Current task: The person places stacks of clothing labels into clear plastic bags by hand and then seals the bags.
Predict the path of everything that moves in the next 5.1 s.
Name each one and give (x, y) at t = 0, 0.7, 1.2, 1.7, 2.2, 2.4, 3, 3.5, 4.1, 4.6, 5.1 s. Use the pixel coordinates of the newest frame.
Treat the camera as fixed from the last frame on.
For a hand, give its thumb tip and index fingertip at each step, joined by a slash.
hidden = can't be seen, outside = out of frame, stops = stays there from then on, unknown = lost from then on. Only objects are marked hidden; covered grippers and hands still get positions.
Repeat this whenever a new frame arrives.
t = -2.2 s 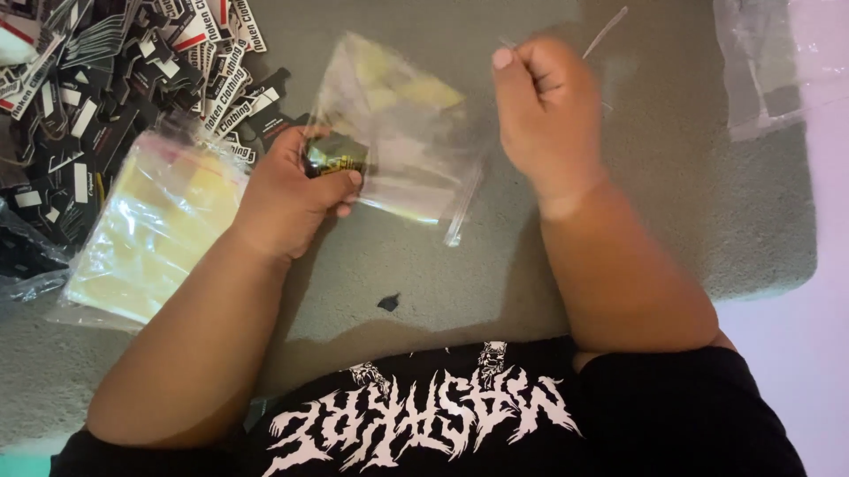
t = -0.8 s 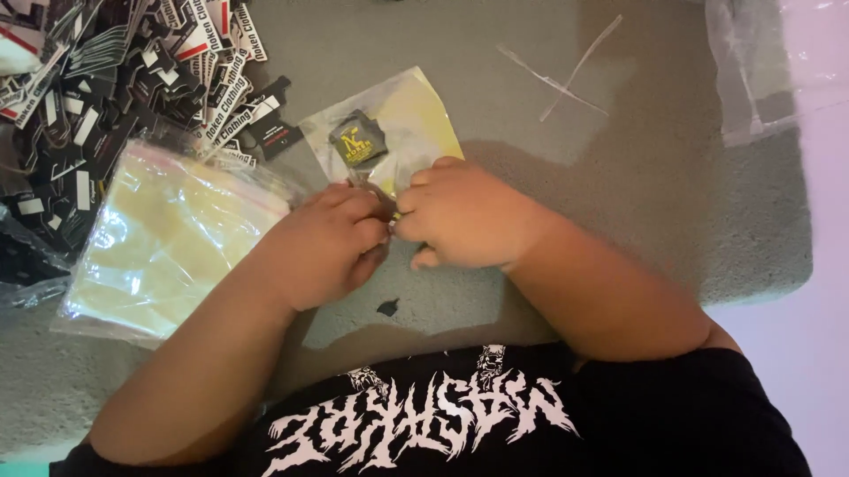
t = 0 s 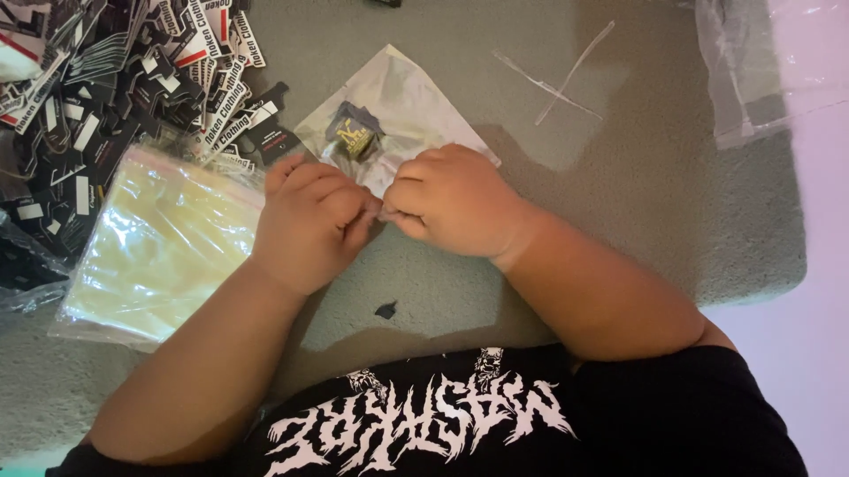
clear plastic bag: (391, 130) (391, 131) (377, 131) (376, 131) (375, 134) (376, 135) (379, 133) (379, 130) (374, 131) (368, 127) (382, 161)
thin adhesive backing strip: hidden hidden hidden hidden hidden hidden hidden (456, 130) (672, 50) (645, 67) (645, 67)
left hand: (371, 211)/(369, 209) (374, 211)/(370, 211) (356, 194)/(346, 190) (370, 201)/(366, 201) (375, 202)/(370, 206) (379, 210)/(373, 214) (380, 211)/(375, 218) (357, 189)/(340, 197) (345, 194)/(338, 186) (315, 170)/(312, 169) (360, 202)/(372, 168)
right hand: (385, 210)/(406, 208) (389, 211)/(420, 219) (380, 222)/(418, 213) (384, 210)/(376, 206) (385, 204)/(387, 202) (388, 210)/(395, 213) (390, 205)/(413, 217) (467, 103)/(477, 110) outside (430, 174)/(407, 130) (431, 168)/(413, 164)

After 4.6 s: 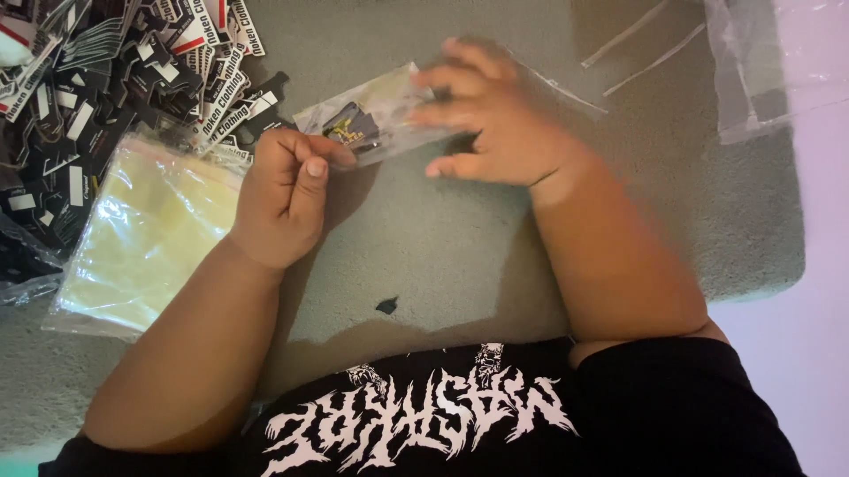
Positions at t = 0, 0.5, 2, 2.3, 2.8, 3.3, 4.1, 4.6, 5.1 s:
clear plastic bag: (371, 119) (384, 154) (387, 158) (396, 162) (394, 160) (376, 139) (380, 137) (380, 139) (384, 152)
stack of black and gold labels: (350, 129) (360, 142) (368, 177) (370, 179) (366, 172) (352, 141) (358, 144) (361, 147) (366, 157)
left hand: (318, 162)/(314, 162) (362, 196)/(374, 161) (367, 197)/(347, 134) (368, 198)/(359, 156) (363, 187)/(354, 155) (332, 161)/(338, 149) (333, 137)/(331, 133) (333, 137)/(331, 139) (340, 152)/(326, 130)
right hand: (433, 169)/(410, 123) (434, 162)/(416, 158) (428, 129)/(417, 135) (426, 131)/(419, 125) (424, 146)/(418, 131) (429, 132)/(425, 120) (426, 109)/(430, 125) (416, 104)/(411, 98) (419, 118)/(437, 123)

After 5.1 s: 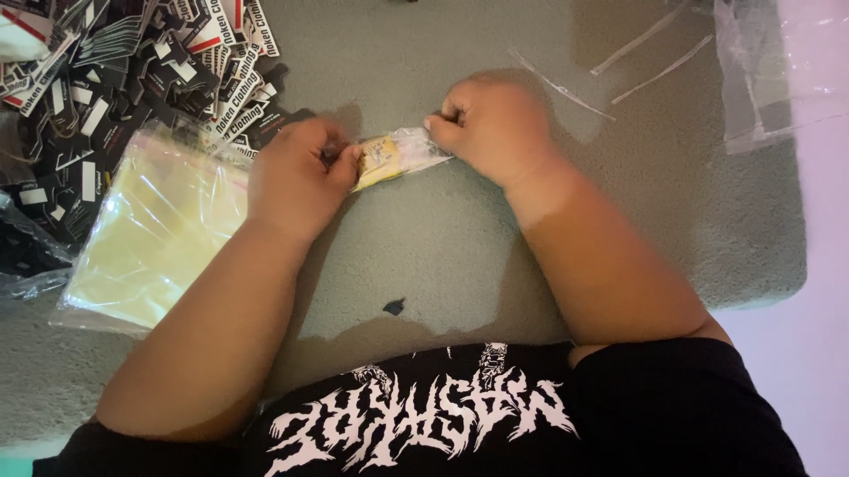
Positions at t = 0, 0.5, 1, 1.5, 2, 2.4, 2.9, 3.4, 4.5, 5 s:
stack of black and gold labels: (377, 158) (394, 164) (387, 165) (381, 166) (374, 166) (377, 168) hidden hidden hidden hidden
left hand: (351, 152)/(337, 130) (401, 204)/(401, 140) (396, 204)/(382, 149) (390, 181)/(378, 146) (385, 181)/(372, 152) (360, 157)/(347, 122) (385, 175)/(372, 133) (389, 173)/(383, 149) (336, 193)/(315, 171) (307, 201)/(262, 181)
right hand: (430, 120)/(447, 126) (425, 112)/(438, 61) (389, 224)/(362, 134) (387, 171)/(376, 138) (401, 174)/(387, 154) (407, 172)/(396, 158) unknown

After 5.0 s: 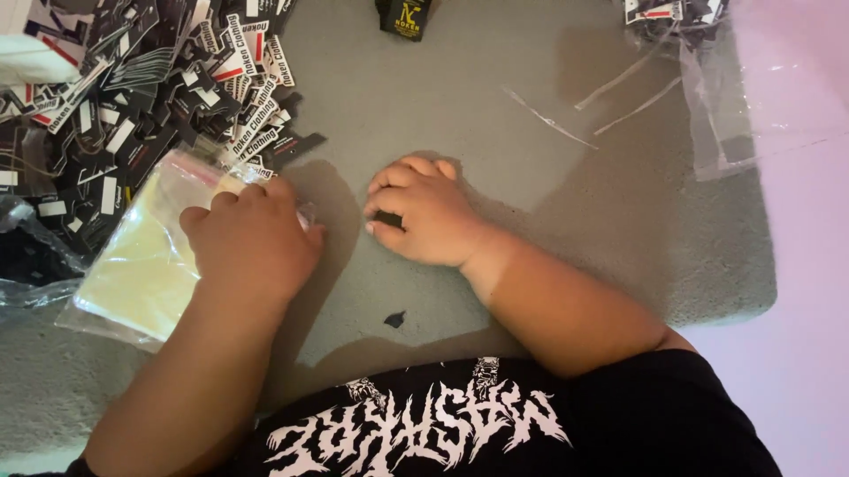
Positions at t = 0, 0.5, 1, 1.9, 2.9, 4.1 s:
clear plastic bag: (259, 199) (264, 157) (382, 210) (377, 235) (396, 232) (388, 242)
left hand: (315, 224)/(272, 205) (330, 189)/(310, 184) (304, 171)/(311, 170) (389, 235)/(387, 227) (373, 218)/(368, 176) (373, 233)/(348, 208)
right hand: (372, 225)/(375, 219) (374, 217)/(371, 207) (390, 208)/(393, 132) (429, 179)/(396, 173) (414, 156)/(418, 148) outside

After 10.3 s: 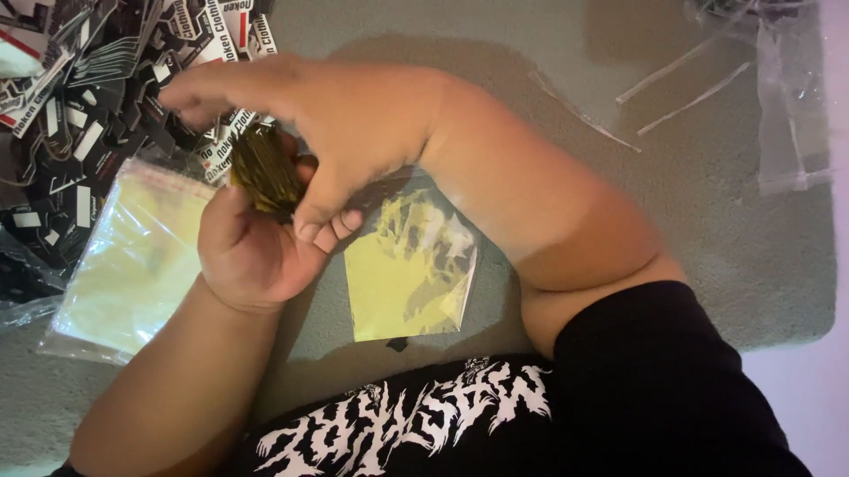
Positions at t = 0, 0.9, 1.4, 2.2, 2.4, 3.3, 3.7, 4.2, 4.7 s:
stack of black and gold labels: (268, 168) (293, 160) (341, 180) (396, 232) (393, 234) (421, 313) (421, 303) (396, 254) (396, 260)
left hand: (243, 180)/(294, 142) (321, 200)/(327, 135) (356, 215)/(310, 185) (390, 249)/(400, 196) (379, 233)/(396, 199) (404, 293)/(445, 270) (402, 289)/(440, 258) (412, 268)/(392, 231) (412, 285)/(396, 236)
right hand: (317, 229)/(172, 103) (291, 226)/(218, 134) (336, 220)/(320, 188) (394, 263)/(400, 216) (386, 294)/(396, 199) (390, 349)/(386, 285) (382, 349)/(385, 277) (403, 319)/(404, 229) (414, 315)/(403, 247)

